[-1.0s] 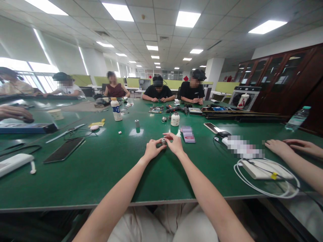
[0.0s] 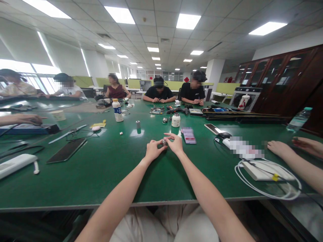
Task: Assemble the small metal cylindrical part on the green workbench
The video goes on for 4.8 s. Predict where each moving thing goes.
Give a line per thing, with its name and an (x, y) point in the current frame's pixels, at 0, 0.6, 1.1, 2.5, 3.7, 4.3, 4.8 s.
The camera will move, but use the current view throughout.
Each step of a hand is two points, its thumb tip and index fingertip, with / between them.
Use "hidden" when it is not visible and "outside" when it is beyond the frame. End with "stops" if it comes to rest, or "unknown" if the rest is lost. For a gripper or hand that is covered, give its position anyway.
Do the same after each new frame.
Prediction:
left hand: (166, 147)/(165, 140) (164, 146)/(162, 139) (166, 147)/(165, 140) (163, 145)/(162, 139) (168, 148)/(167, 142) (167, 148)/(167, 141) (163, 145)/(159, 135)
right hand: (165, 138)/(164, 134) (173, 148)/(173, 144) (168, 138)/(166, 136) (172, 149)/(172, 147) (166, 140)/(165, 138) (167, 137)/(167, 138) (174, 147)/(176, 146)

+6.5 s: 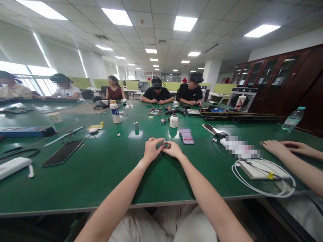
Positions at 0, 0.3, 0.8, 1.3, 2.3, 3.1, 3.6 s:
left hand: (163, 146)/(164, 140) (163, 146)/(166, 141) (163, 139)/(163, 137) (143, 142)/(143, 141) (163, 147)/(162, 140) stops
right hand: (162, 150)/(163, 144) (162, 149)/(163, 144) (161, 149)/(164, 145) (162, 147)/(164, 144) (162, 140)/(161, 140) (174, 149)/(174, 149) (170, 140)/(169, 140)

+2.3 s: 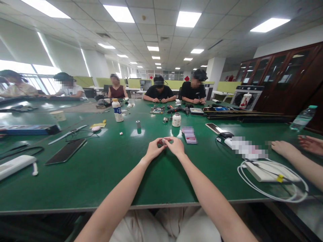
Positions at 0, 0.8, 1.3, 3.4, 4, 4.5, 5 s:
small silver metal cylinder: (163, 143) (164, 142) (164, 142) (165, 132) (167, 143) (168, 144) (165, 142)
left hand: (166, 146)/(165, 140) (166, 147)/(164, 140) (166, 147)/(164, 140) (152, 134)/(152, 134) (163, 138)/(164, 137) (166, 139)/(168, 138) (167, 146)/(166, 140)
right hand: (165, 140)/(164, 139) (176, 149)/(176, 148) (173, 139)/(172, 139) (166, 134)/(165, 147) (163, 146)/(166, 143) (163, 146)/(166, 143) (168, 141)/(167, 138)

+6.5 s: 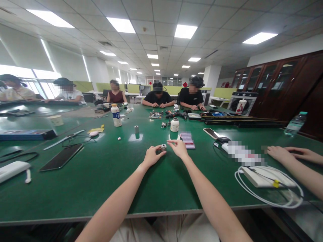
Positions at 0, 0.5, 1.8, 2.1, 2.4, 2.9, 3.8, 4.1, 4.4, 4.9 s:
left hand: (165, 152)/(164, 146) (166, 153)/(166, 148) (143, 145)/(142, 147) (162, 143)/(163, 143) (163, 144)/(164, 144) (165, 149)/(164, 142) (165, 152)/(164, 146) (165, 152)/(163, 145) (166, 154)/(165, 147) (168, 154)/(167, 148)
right hand: (168, 144)/(168, 143) (165, 146)/(163, 145) (162, 153)/(166, 148) (161, 153)/(165, 149) (161, 153)/(164, 149) (166, 151)/(165, 145) (175, 153)/(175, 150) (173, 154)/(174, 153) (168, 143)/(168, 142) (166, 143)/(168, 146)

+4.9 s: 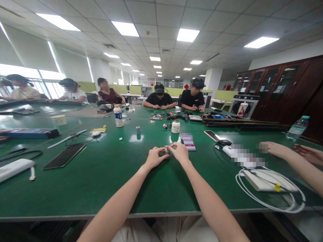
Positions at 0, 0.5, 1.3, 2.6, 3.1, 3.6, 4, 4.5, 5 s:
small silver metal cylinder: (167, 151) (166, 151) (164, 149) (165, 150) (165, 150) (161, 147) (165, 151) stops
left hand: (168, 156)/(168, 149) (168, 156)/(168, 150) (165, 153)/(164, 147) (167, 155)/(166, 149) (167, 155)/(165, 149) (163, 152)/(161, 145) (166, 155)/(165, 148) (168, 156)/(167, 149) (166, 152)/(166, 144)
right hand: (167, 145)/(169, 148) (167, 148)/(167, 148) (179, 155)/(180, 151) (168, 144)/(169, 149) (167, 145)/(166, 142) (177, 156)/(178, 153) (172, 146)/(173, 146) (168, 148)/(166, 147) (169, 155)/(166, 144)

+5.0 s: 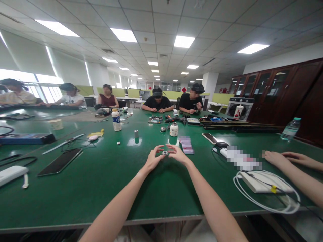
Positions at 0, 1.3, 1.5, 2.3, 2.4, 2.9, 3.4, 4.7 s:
left hand: (164, 155)/(165, 148) (163, 148)/(165, 148) (163, 149)/(165, 148) (165, 156)/(164, 151) (165, 155)/(164, 151) (164, 155)/(163, 150) (165, 158)/(164, 152) (166, 159)/(165, 152)
right hand: (167, 158)/(164, 147) (162, 158)/(161, 151) (163, 158)/(161, 151) (163, 150)/(163, 148) (164, 146)/(166, 146) (176, 160)/(180, 156) (170, 149)/(173, 150) (167, 147)/(169, 146)

